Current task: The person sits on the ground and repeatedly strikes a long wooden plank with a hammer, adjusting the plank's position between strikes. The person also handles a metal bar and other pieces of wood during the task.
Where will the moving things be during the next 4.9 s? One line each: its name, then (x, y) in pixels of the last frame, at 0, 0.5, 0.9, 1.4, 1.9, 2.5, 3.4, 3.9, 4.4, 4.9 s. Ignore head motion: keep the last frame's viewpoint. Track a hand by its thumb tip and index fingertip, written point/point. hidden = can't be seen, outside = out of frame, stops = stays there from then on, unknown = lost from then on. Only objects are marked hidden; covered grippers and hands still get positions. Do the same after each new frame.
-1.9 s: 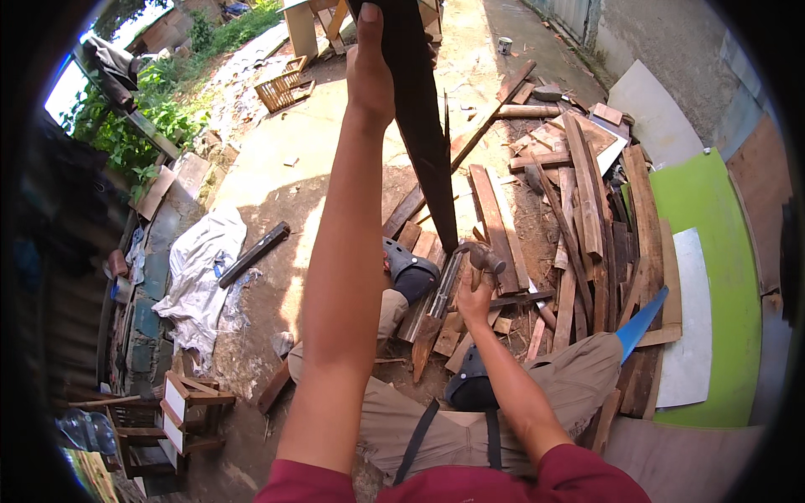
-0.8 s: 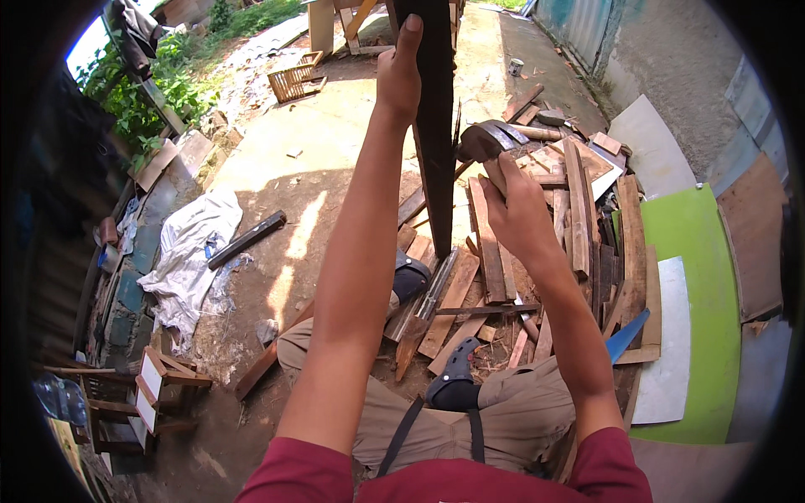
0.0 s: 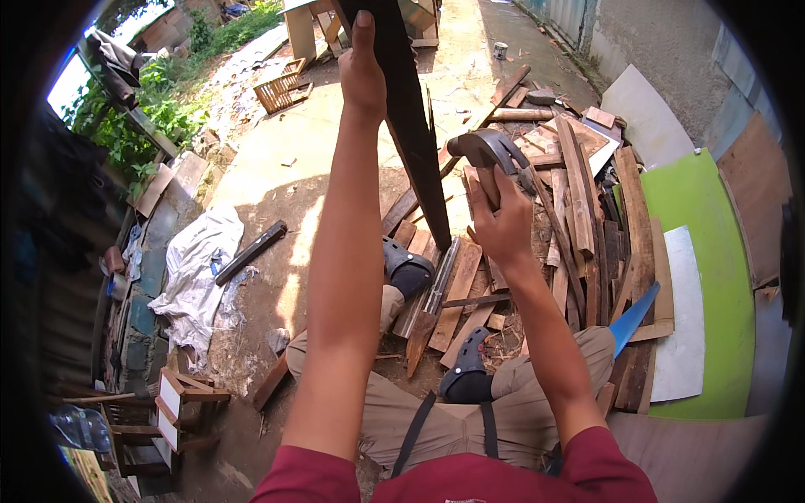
long dark wooden plank: (402, 91) (379, 92) (375, 96) (363, 103) (368, 110) (382, 101) (318, 113) (268, 151) (274, 148) (295, 130)
claw hammer with wooden handle: (488, 174) (462, 185) (477, 182) (495, 181) (512, 188) (456, 187) (447, 182) (443, 186) (413, 185) (441, 174)
left hand: (359, 21)/(402, 38) (327, 31)/(368, 44) (327, 32)/(358, 45) (308, 40)/(334, 68) (310, 42)/(332, 80) (337, 27)/(356, 65) (264, 58)/(291, 63) (199, 128)/(228, 114) (208, 120)/(231, 108) (232, 101)/(255, 100)
right hand: (476, 181)/(486, 168) (450, 192)/(458, 171) (464, 188)/(470, 178) (476, 185)/(486, 167) (491, 187)/(503, 171) (445, 191)/(454, 179) (430, 185)/(449, 160) (419, 196)/(436, 169) (392, 200)/(409, 170) (415, 181)/(408, 175)

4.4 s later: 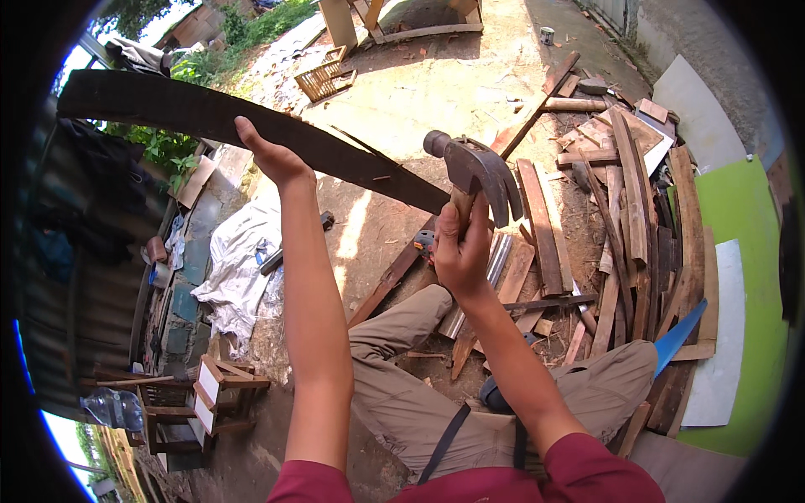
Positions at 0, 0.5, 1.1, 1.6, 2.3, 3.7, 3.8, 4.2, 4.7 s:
long dark wooden plank: (314, 148) (335, 130) (340, 129) (351, 127) (367, 149) (370, 150) (366, 142) (389, 123) (381, 116)
claw hammer with wooden handle: (467, 194) (497, 181) (464, 195) (479, 205) (501, 296) (533, 326) (524, 320) (492, 238) (480, 222)
left hand: (238, 123)/(265, 107) (261, 103)/(289, 98) (267, 93)/(298, 93) (277, 81)/(308, 81) (280, 114)/(320, 106) (284, 52)/(323, 58) (284, 53)/(326, 61) (322, 20)/(364, 45) (326, 28)/(359, 48)
right hand: (444, 210)/(463, 176) (470, 189)/(462, 181) (459, 204)/(451, 216) (479, 209)/(458, 219) (496, 308)/(497, 307) (536, 340)/(516, 349) (526, 334)/(508, 350) (500, 267)/(477, 280) (483, 247)/(468, 263)

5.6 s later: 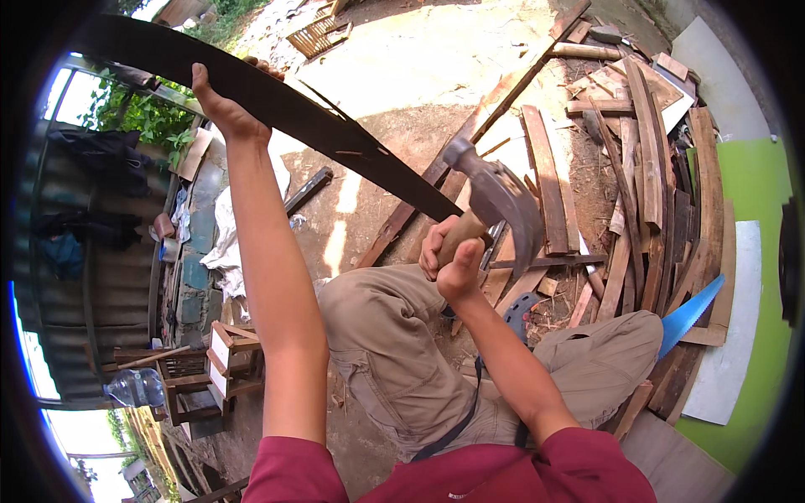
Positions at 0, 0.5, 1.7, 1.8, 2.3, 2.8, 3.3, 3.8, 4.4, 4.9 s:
long dark wooden plank: (299, 117) (303, 107) (280, 137) (279, 138) (287, 117) (278, 125) (288, 123) (357, 109) (366, 117) (340, 115)
claw hammer with wooden handle: (479, 216) (476, 269) (449, 261) (452, 285) (414, 213) (420, 197) (482, 243) (503, 249) (507, 211) (455, 213)
left hand: (199, 68)/(253, 58) (203, 57)/(261, 45) (176, 110)/(233, 82) (176, 112)/(234, 84) (190, 86)/(248, 72) (195, 87)/(235, 80) (197, 78)/(247, 68) (259, 8)/(306, 6) (256, 14)/outside (222, 42)/(253, 23)
right hand: (469, 242)/(433, 243) (457, 290)/(423, 267) (434, 272)/(418, 266) (418, 275)/(415, 267) (408, 228)/(416, 228) (416, 216)/(414, 231) (495, 238)/(471, 246) (514, 238)/(501, 254) (517, 213)/(511, 247) (501, 227)/(443, 252)

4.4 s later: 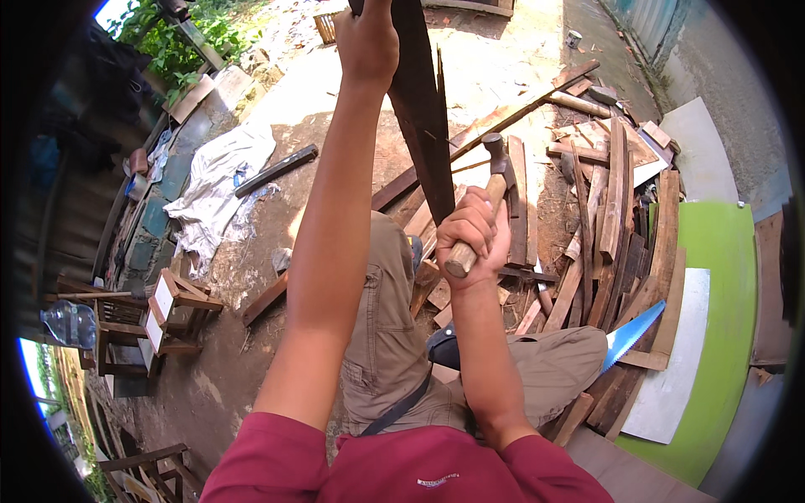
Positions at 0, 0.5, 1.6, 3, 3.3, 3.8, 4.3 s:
long dark wooden plank: (415, 83) (386, 79) (344, 85) (319, 101) (314, 103) (326, 104) (307, 117)
claw hammer with wooden handle: (494, 189) (450, 184) (492, 220) (404, 183) (470, 216) (404, 184) (422, 189)
left hand: outside outside (291, 3)/(317, 9) (253, 30)/(276, 25) (243, 38)/(266, 31) (257, 30)/(278, 26) (234, 47)/(263, 43)
right hand: (500, 195)/(495, 214) (485, 204)/(434, 213) (491, 227)/(437, 225) (420, 192)/(380, 218) (456, 216)/(407, 220) (428, 198)/(385, 220) (438, 196)/(396, 220)

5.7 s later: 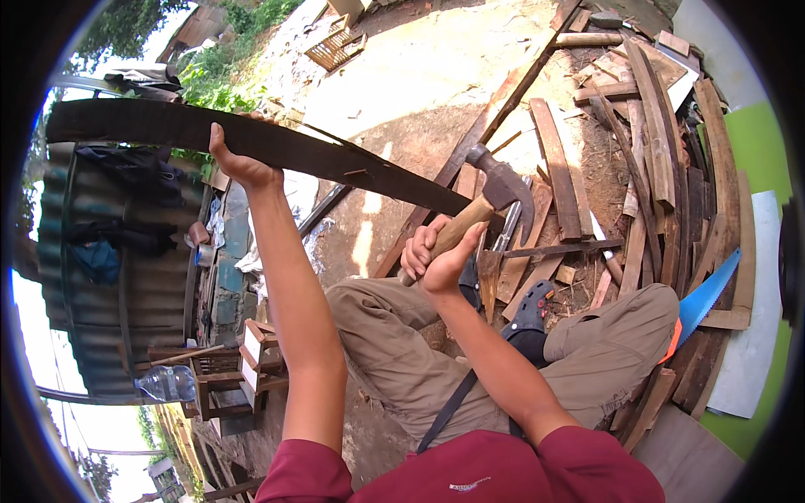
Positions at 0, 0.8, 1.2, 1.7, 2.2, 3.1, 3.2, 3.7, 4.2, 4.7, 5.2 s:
long dark wooden plank: (303, 153) (307, 151) (314, 139) (323, 124) (326, 120) (325, 144) (325, 148) (331, 141) (318, 145) (299, 215) (284, 206)
claw hammer with wooden handle: (479, 210) (468, 222) (472, 217) (490, 214) (514, 197) (491, 192) (509, 206) (430, 186) (442, 215) (544, 247) (556, 238)
left hand: (213, 128)/(244, 111) (217, 123)/(249, 108) (227, 107)/(262, 90) (245, 86)/(279, 76) (254, 78)/(280, 70) (252, 111)/(277, 102) (251, 118)/(278, 108) (250, 111)/(275, 102) (247, 123)/(278, 107) (216, 258)/(252, 200) (203, 179)/(201, 189)
right hand: (474, 219)/(425, 244) (472, 220)/(453, 245) (482, 216)/(466, 241) (500, 209)/(483, 229) (530, 205)/(476, 229) (504, 203)/(454, 229) (503, 209)/(453, 226) (464, 187)/(428, 220) (452, 222)/(432, 255) (537, 254)/(530, 280) (544, 247)/(543, 271)

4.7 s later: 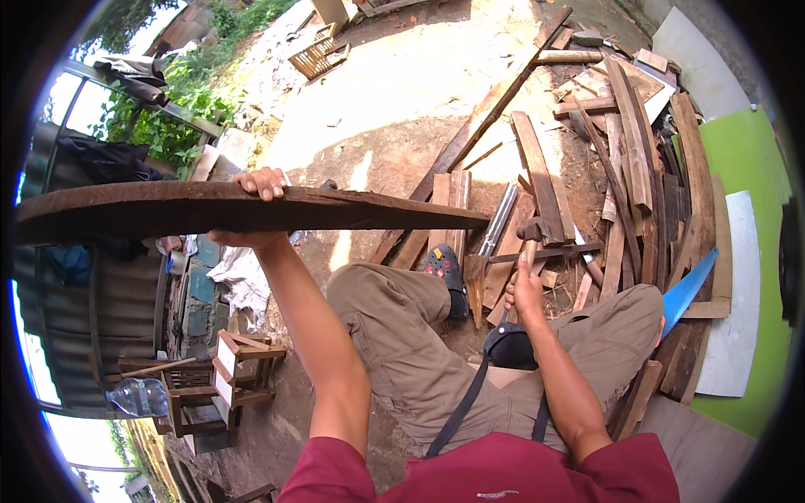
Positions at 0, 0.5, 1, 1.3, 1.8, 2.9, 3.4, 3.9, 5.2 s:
long dark wooden plank: (296, 209) (289, 193) (283, 180) (289, 198) (292, 193) (326, 200) (292, 182) (330, 185) (278, 200)
claw hammer with wooden handle: (530, 249) (542, 239) (511, 238) (489, 237) (429, 210) (466, 193) (434, 199) (464, 210) (435, 216)
left hand: (203, 252)/(247, 191) (202, 156)/(201, 166) (190, 152)/(228, 151) (223, 162)/(228, 179) (231, 151)/(240, 170) (224, 144)/(277, 156) (190, 124)/(199, 112) (263, 119)/(249, 104) (221, 169)/(202, 150)
right hand: (524, 255)/(517, 281) (530, 248)/(530, 271) (495, 258)/(496, 268) (478, 259)/(481, 259) (428, 245)/(445, 227) (489, 235)/(488, 194) (440, 230)/(453, 219) (480, 261)/(487, 259) (447, 248)/(441, 221)

